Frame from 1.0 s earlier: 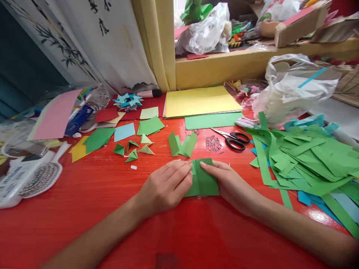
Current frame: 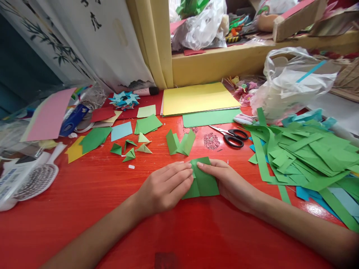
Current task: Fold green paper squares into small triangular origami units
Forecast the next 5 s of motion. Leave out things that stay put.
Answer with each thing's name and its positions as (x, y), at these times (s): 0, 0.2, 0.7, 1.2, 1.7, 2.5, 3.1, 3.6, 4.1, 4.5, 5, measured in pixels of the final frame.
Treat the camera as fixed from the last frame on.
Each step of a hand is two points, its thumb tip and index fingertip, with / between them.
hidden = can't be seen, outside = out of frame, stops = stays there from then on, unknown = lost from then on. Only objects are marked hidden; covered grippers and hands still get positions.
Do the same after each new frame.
green origami paper: (200, 179) (201, 180) (201, 180) (201, 188) (199, 181) (197, 186) (194, 188) stops
left hand: (188, 184)/(195, 182) (188, 183)/(195, 179) (190, 182)/(195, 181) (189, 172)/(187, 177) (189, 170)/(184, 180) (189, 171)/(185, 180) (185, 168)/(182, 179) (186, 170)/(185, 180) stops
right hand: (196, 162)/(188, 166) (194, 167)/(187, 166) (194, 170)/(184, 161) (193, 175)/(186, 156) (194, 169)/(193, 177) (198, 168)/(190, 166) (200, 166)/(185, 163) (193, 171)/(185, 169) (193, 172)/(184, 167) (192, 172)/(184, 168) (192, 172)/(190, 176)

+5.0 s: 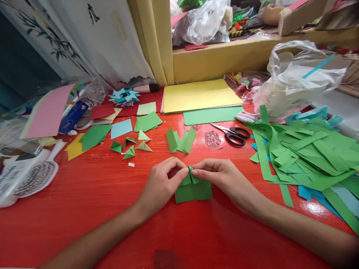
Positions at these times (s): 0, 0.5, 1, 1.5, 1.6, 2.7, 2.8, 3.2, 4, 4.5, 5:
green origami paper: (193, 186) (193, 190) (192, 193) (192, 195) (191, 195) (196, 164) (197, 164) (196, 171) (197, 178) (194, 157) (195, 164)
left hand: (187, 167)/(186, 177) (188, 168)/(186, 176) (189, 169)/(188, 177) (191, 170)/(188, 178) (190, 168)/(187, 177) (188, 168)/(184, 173) (189, 168)/(184, 174) (186, 164)/(182, 176) (185, 163)/(185, 171) (180, 159)/(179, 164) (189, 168)/(186, 176)
right hand: (193, 170)/(190, 175) (191, 172)/(191, 178) (190, 174)/(199, 183) (189, 176)/(198, 185) (189, 176)/(199, 184) (195, 168)/(193, 159) (196, 165)/(193, 160) (200, 164)/(188, 156) (201, 165)/(188, 164) (194, 165)/(191, 160) (192, 173)/(196, 182)

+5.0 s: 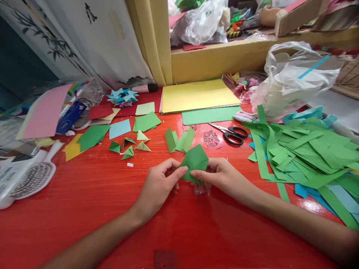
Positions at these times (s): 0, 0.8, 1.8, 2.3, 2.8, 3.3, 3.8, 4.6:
green origami paper: (194, 164) (192, 167) (191, 168) (191, 167) (192, 172) (191, 168) (191, 171) (192, 175)
left hand: (188, 167)/(184, 176) (190, 170)/(185, 178) (188, 168)/(186, 180) (189, 169)/(181, 177) (187, 167)/(177, 178) (184, 164)/(178, 171) (183, 163)/(181, 161) (183, 165)/(182, 166)
right hand: (190, 173)/(194, 182) (191, 179)/(195, 189) (191, 179)/(195, 188) (190, 175)/(192, 184) (192, 180)/(195, 189) (195, 161)/(199, 173) (196, 161)/(195, 163) (197, 160)/(189, 156)

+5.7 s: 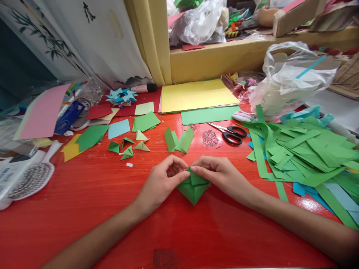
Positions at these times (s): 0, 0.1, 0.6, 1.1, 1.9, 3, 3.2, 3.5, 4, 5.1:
green origami paper: (193, 186) (192, 186) (194, 178) (190, 168) (190, 166) (189, 163) (187, 178) (187, 168) (186, 168) (189, 162)
left hand: (190, 171)/(186, 172) (190, 171)/(186, 173) (188, 167)/(186, 170) (184, 167)/(187, 166) (180, 164)/(187, 163) (185, 171)/(186, 162) (188, 171)/(185, 171) (186, 165)/(180, 163) (184, 164)/(183, 169) (181, 163)/(183, 161)
right hand: (192, 167)/(190, 175) (191, 168)/(190, 175) (194, 162)/(200, 174) (195, 160)/(191, 157) (199, 163)/(192, 163) (191, 167)/(191, 170) (189, 175)/(193, 184) (193, 167)/(196, 176) (191, 171)/(193, 179) (196, 160)/(196, 158)

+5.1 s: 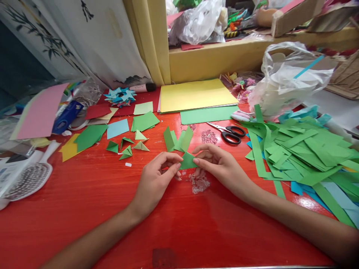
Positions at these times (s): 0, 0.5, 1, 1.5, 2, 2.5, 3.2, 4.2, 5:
green origami paper: (188, 161) (187, 164) (188, 166) (188, 166) (188, 167) (188, 164) (188, 164) (189, 170) (186, 166)
left hand: (180, 163)/(182, 160) (183, 167)/(181, 164) (182, 165)/(183, 163) (184, 168)/(185, 164) (182, 167)/(185, 165) (183, 166)/(186, 163) (184, 166)/(179, 170) (187, 171)/(180, 174) (191, 172)/(185, 161)
right hand: (195, 159)/(194, 158) (195, 163)/(195, 159) (195, 164)/(193, 159) (192, 166)/(191, 162) (193, 165)/(190, 164) (196, 163)/(192, 166) (194, 161)/(189, 158) (190, 165)/(190, 171) (189, 169)/(194, 176)

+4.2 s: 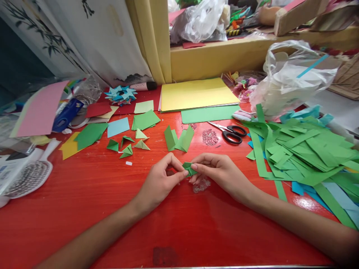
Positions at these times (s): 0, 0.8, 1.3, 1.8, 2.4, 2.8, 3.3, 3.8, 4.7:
green origami paper: (190, 169) (187, 165) (188, 169) (189, 172) (183, 166) (185, 162) (188, 158) (187, 168) (187, 169)
left hand: (188, 170)/(181, 173) (192, 171)/(185, 160) (188, 170)/(188, 160) (191, 177)/(198, 160) (185, 163)/(185, 171) (186, 164)/(184, 175) (183, 159)/(182, 169) (187, 166)/(181, 175) (191, 171)/(182, 181)
right hand: (191, 164)/(191, 171) (190, 168)/(195, 175) (190, 170)/(195, 177) (193, 168)/(197, 178) (189, 172)/(190, 180) (193, 164)/(198, 178) (195, 159)/(202, 173) (192, 169)/(198, 181) (192, 174)/(196, 185)

